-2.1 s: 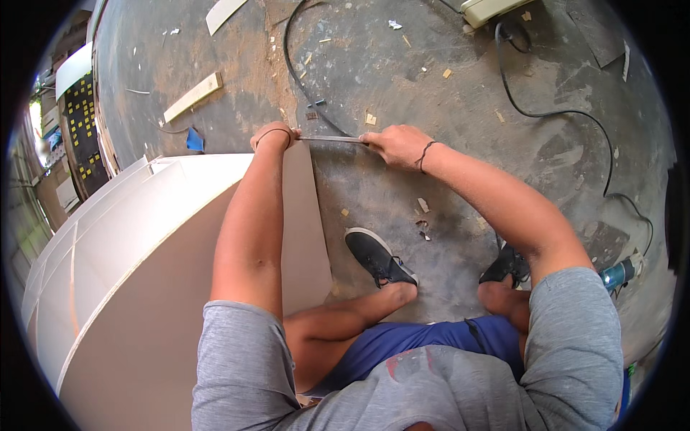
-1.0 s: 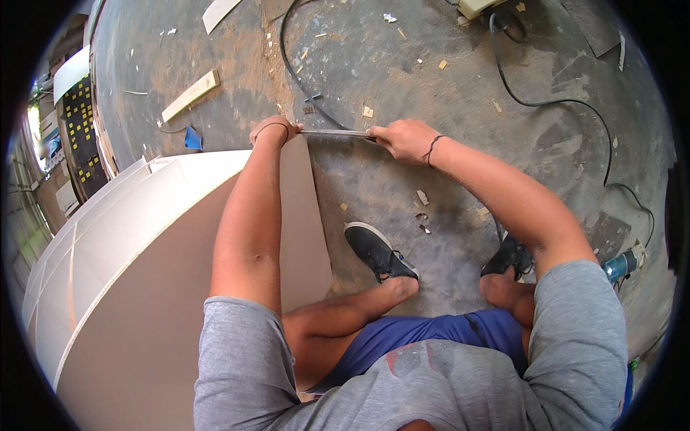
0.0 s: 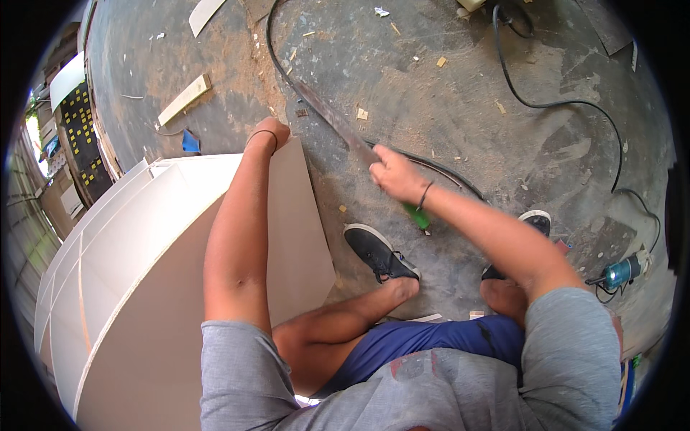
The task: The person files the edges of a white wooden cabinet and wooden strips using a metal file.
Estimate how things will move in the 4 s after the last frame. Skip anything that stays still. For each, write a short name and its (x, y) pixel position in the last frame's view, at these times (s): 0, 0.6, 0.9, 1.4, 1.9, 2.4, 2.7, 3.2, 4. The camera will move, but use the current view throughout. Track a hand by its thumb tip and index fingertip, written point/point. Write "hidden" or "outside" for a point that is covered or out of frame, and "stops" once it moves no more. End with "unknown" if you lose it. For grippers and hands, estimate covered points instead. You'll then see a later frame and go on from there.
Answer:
metal file with green handle: (362, 150) (350, 184) (348, 183) (348, 183) (347, 185) (347, 183) (347, 182) (344, 178) (351, 182)
left hand: (285, 141)/(278, 138) (324, 157)/(292, 149) (328, 152)/(288, 150) (325, 152)/(286, 152) (326, 153)/(287, 153) (327, 153)/(285, 147) (325, 152)/(287, 145) (322, 148)/(285, 144) (332, 152)/(284, 154)
right hand: (368, 164)/(372, 162) (355, 197)/(361, 192) (355, 198)/(362, 193) (354, 198)/(360, 193) (355, 200)/(360, 195) (355, 199)/(360, 195) (354, 198)/(360, 194) (351, 192)/(357, 189) (359, 193)/(365, 194)

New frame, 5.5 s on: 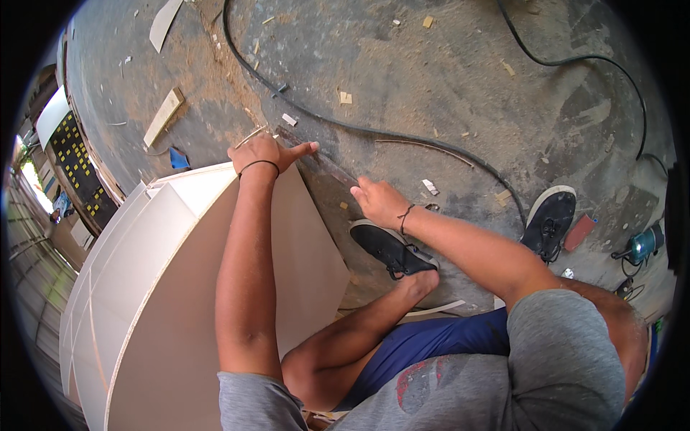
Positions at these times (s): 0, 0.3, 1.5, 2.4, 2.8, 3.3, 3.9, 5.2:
metal file with green handle: (345, 179) (339, 175) (367, 158) (363, 166) (367, 163) (347, 169) (340, 172) (338, 172)
left hand: (315, 148)/(268, 154) (310, 150)/(270, 153) (277, 134)/(277, 135) (266, 136)/(270, 134) (278, 118)/(278, 120) (288, 108)/(263, 125) (296, 128)/(262, 137) (299, 130)/(264, 137)
right hand: (355, 191)/(363, 191) (347, 190)/(356, 190) (374, 173)/(382, 173) (371, 186)/(380, 180) (373, 185)/(382, 182) (355, 178)/(363, 179) (347, 183)/(355, 183) (345, 183)/(353, 181)

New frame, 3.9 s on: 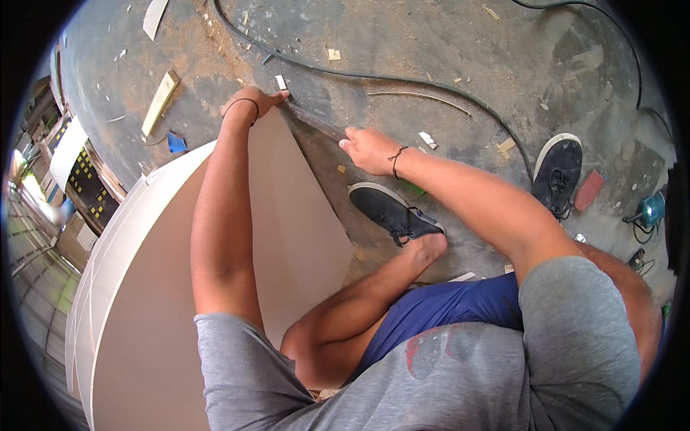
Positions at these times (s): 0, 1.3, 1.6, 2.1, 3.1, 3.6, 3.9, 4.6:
metal file with green handle: (335, 134) (332, 134) (342, 140) (332, 144) (338, 152) (342, 123) (350, 140) (350, 127)
left hand: (289, 95)/(256, 108) (291, 96)/(258, 107) (307, 112)/(265, 107) (301, 114)/(266, 107) (300, 116)/(267, 104) (335, 209)/(319, 196) (397, 196)/(374, 176) (390, 179)/(382, 175)
right hand: (342, 143)/(351, 144) (340, 144)/(349, 144) (350, 151)/(360, 150) (340, 153)/(349, 152) (346, 161)/(354, 157) (346, 136)/(352, 143) (349, 141)/(353, 136) (341, 141)/(352, 146)

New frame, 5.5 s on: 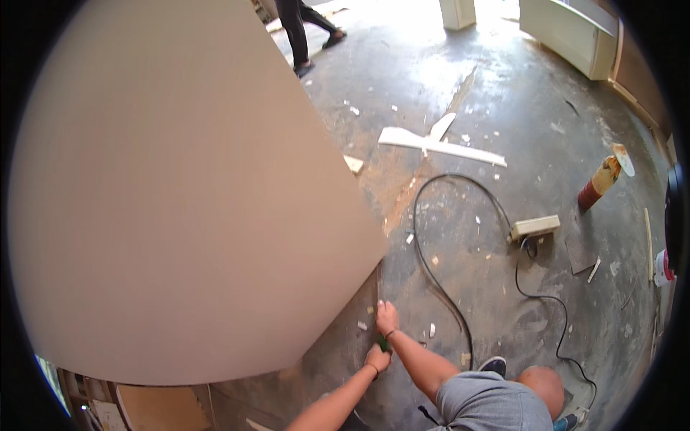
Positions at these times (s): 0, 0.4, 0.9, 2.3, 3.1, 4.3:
metal file with green handle: (381, 302) (380, 298) (375, 296) (369, 306) (367, 309) (360, 315)
left hand: (388, 347)/(382, 348) (390, 344)/(382, 344) (386, 338)/(378, 339) (377, 346)/(369, 352) (376, 350)/(367, 355) (367, 355)/(359, 360)
right hand: (376, 298)/(377, 306) (379, 295)/(381, 304) (374, 291)/(377, 297) (367, 303)/(371, 310) (365, 307)/(368, 314) (358, 312)/(363, 319)

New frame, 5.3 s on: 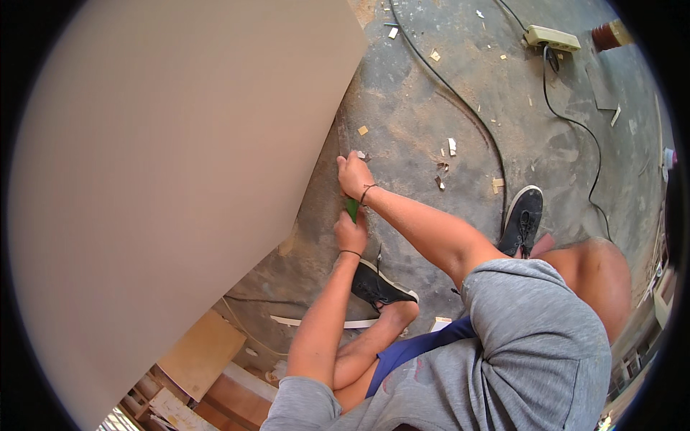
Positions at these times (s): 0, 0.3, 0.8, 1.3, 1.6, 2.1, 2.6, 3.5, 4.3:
metal file with green handle: (344, 159) (351, 166) (335, 167) (342, 183) (342, 186) (325, 179) (337, 203) (316, 206) (350, 281)
left hand: (362, 208)/(353, 217) (372, 215)/(364, 222) (347, 216)/(340, 221) (358, 228)/(349, 234) (360, 232)/(351, 238) (328, 227)/(317, 232) (352, 249)/(342, 255) (323, 242)/(315, 246) (321, 319)/(313, 316)
right hand: (340, 157)/(348, 163) (345, 167)/(352, 172) (331, 165)/(340, 169) (337, 179)/(345, 184) (336, 183)/(345, 186) (319, 179)/(327, 182) (329, 203)/(337, 205) (335, 172)/(340, 176) (343, 96)/(337, 95)

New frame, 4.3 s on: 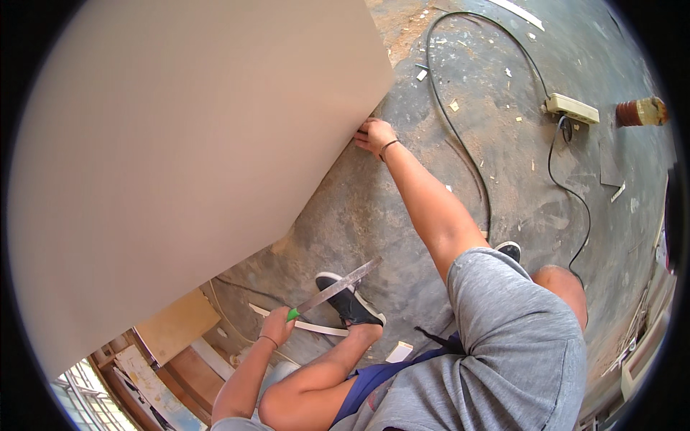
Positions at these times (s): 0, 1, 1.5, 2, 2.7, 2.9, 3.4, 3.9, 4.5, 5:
metal file with green handle: (329, 291) (336, 336) (333, 334) (333, 335) (331, 334) (333, 331) stops
left hand: (295, 319)/(288, 315) (309, 375)/(297, 368) (307, 374)/(294, 368) (309, 375)/(295, 369) (308, 374)/(294, 368) (310, 373)/(294, 366) stops
right hand: (361, 124)/(356, 121) (355, 139)/(354, 139) (350, 144)/(347, 143) (378, 102)/(379, 102) (382, 101)/(382, 101) (385, 97)/(385, 97) (380, 97)/(380, 99) stops

